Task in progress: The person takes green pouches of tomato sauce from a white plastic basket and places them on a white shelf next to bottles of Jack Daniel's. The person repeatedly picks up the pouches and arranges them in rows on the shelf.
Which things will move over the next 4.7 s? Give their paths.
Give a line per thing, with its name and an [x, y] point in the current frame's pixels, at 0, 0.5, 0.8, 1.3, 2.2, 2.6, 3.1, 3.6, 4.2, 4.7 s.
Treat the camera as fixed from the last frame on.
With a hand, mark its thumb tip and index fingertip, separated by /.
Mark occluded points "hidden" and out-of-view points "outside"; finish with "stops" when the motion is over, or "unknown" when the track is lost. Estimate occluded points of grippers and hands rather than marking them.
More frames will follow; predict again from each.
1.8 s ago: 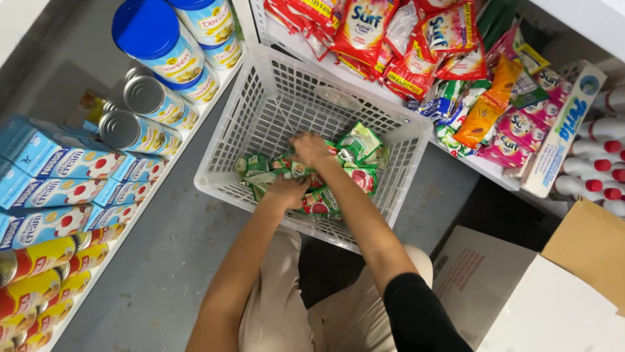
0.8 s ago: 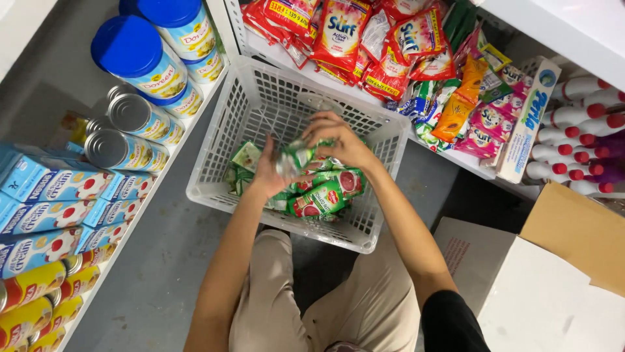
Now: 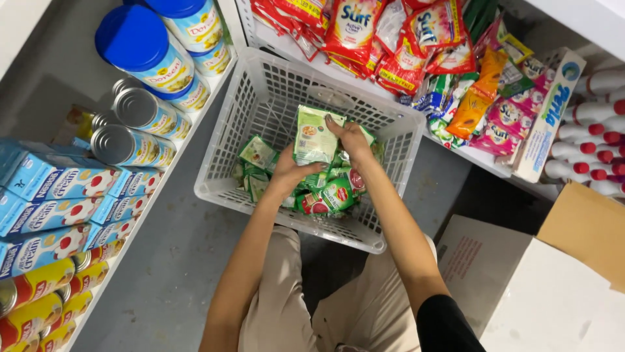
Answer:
green Del Monte tomato sauce pouch: [316, 139] [246, 124] [251, 127] [230, 123] [231, 124] [233, 122] [248, 122] [259, 126] [262, 124] [280, 119]
green tomato paste pouch: hidden [324, 158] [324, 158] [299, 131] [321, 158] [321, 158] [321, 158] [321, 158] hidden hidden
left hand: [323, 167]/[318, 143] [269, 136]/[248, 121] [271, 140]/[252, 125] [255, 134]/[230, 124] [252, 133]/[229, 125] [257, 133]/[233, 124] [269, 136]/[248, 123] [275, 139]/[256, 123] [279, 138]/[259, 121] [304, 154]/[289, 128]
right hand: [330, 117]/[336, 129] [277, 167]/[280, 154] [273, 170]/[274, 152] [304, 141]/[302, 128] [257, 177]/[265, 166] [273, 159]/[273, 129] [283, 204]/[279, 190] [278, 186]/[280, 172] [343, 132]/[338, 117] [330, 160]/[323, 136]

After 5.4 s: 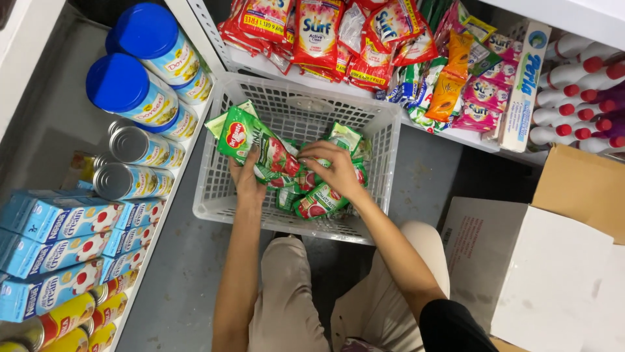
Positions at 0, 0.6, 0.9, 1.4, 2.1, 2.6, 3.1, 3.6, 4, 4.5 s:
green Del Monte tomato sauce pouch: [229, 125] [243, 129] [258, 151] [282, 164] [296, 139] [288, 110] [280, 44] hidden hidden hidden
green Del Monte tomato sauce pouch: [256, 146] [275, 146] [283, 146] [296, 140] [330, 116] [366, 120] [335, 80] hidden hidden hidden
left hand: [256, 148]/[243, 135] [268, 148]/[257, 137] [273, 147]/[275, 140] [291, 149]/[283, 133] [305, 171]/[290, 124] [285, 144]/[245, 87] [289, 82]/[276, 48] unknown
right hand: [306, 163]/[302, 155] [321, 152]/[320, 151] [313, 175]/[301, 150] [311, 194]/[306, 125] [360, 151]/[336, 120] [359, 144]/[370, 83] [377, 67]/[378, 51] unknown

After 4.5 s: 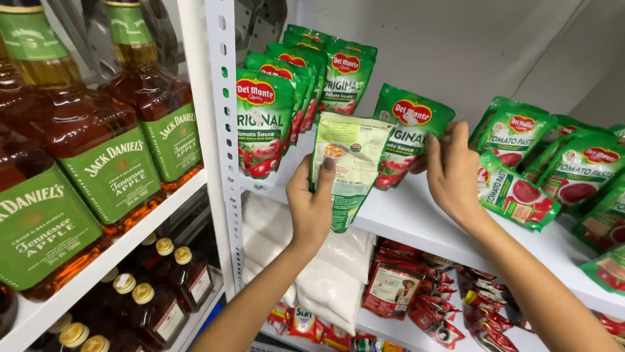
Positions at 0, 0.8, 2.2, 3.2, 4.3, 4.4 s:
green Del Monte tomato sauce pouch: [349, 168] [314, 170] [349, 139] [338, 122] [332, 117] [334, 114]
green Del Monte tomato sauce pouch: [404, 137] [359, 96] [358, 46] stops
left hand: [329, 162]/[337, 165] [292, 135]/[305, 134] [347, 102]/[337, 78] [344, 153]/[337, 134] [337, 148]/[325, 126] [335, 146]/[321, 121]
right hand: [426, 138]/[440, 136] [367, 124]/[365, 127] [357, 156]/[361, 98] [350, 141]/[355, 136] [351, 135]/[357, 121] [364, 125]/[373, 112]

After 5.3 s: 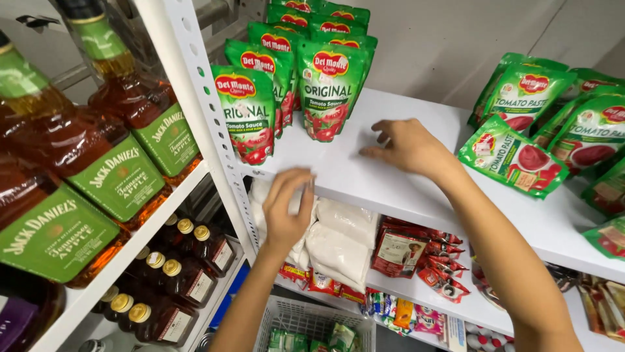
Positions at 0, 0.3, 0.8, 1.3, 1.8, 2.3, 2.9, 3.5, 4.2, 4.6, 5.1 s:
green Del Monte tomato sauce pouch: hidden hidden hidden hidden hidden hidden hidden hidden [302, 341] [301, 340] outside
green tomato paste pouch: hidden hidden outside outside outside [309, 342] [309, 342] [290, 316] stops
left hand: [308, 186]/[309, 176] [304, 272]/[300, 260] [303, 330]/[293, 324] [299, 347]/[293, 333] [296, 349]/[288, 329] outside/[289, 348] outside/[295, 336] outside outside outside [294, 329]/[303, 335]
right hand: [366, 155]/[377, 129] [368, 236]/[369, 218] [350, 328]/[347, 319] [328, 345]/[326, 338] [320, 330]/[318, 325] [296, 341]/[300, 325] [307, 331]/[309, 324] [332, 325]/[338, 318] [316, 321]/[325, 310] [327, 345]/[327, 319] [326, 339]/[309, 325]

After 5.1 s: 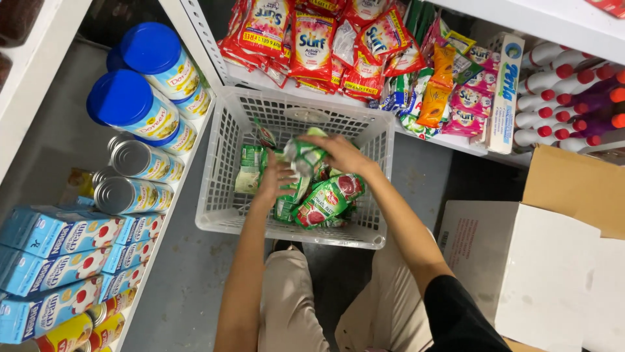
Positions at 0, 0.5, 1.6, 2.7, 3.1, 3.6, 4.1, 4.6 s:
green Del Monte tomato sauce pouch: [289, 186] [274, 144] [302, 157] [267, 162] [283, 175] [265, 152] [271, 84] hidden
green Del Monte tomato sauce pouch: [307, 156] [307, 148] [319, 153] [327, 158] [330, 172] [341, 154] [369, 100] hidden
left hand: [272, 151]/[289, 161] [279, 171]/[277, 154] [275, 160]/[294, 140] [269, 164]/[273, 159] [291, 188]/[286, 172] [263, 160]/[267, 141] [275, 93]/[269, 72] unknown
right hand: [325, 159]/[296, 139] [320, 154]/[326, 139] [304, 175]/[322, 143] [316, 184]/[311, 161] [322, 184]/[323, 168] [335, 168]/[337, 146] [366, 107]/[369, 72] unknown

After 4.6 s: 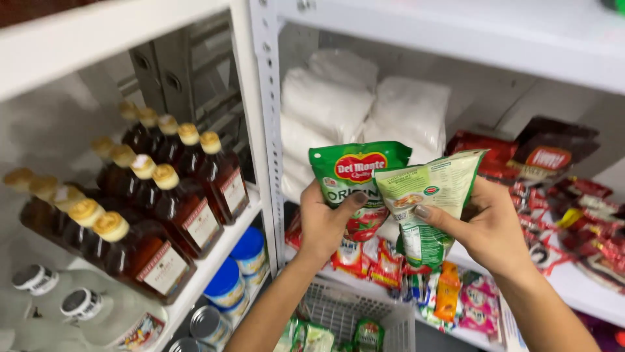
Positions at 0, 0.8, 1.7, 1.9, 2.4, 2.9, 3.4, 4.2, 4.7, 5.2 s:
green Del Monte tomato sauce pouch: [357, 186] outside outside outside outside outside outside outside outside outside
green Del Monte tomato sauce pouch: [428, 207] outside outside outside outside outside outside outside stops
left hand: [364, 192]/[356, 177] outside outside outside outside outside outside outside outside outside
right hand: [424, 212]/[425, 190] outside outside outside outside outside outside outside outside outside

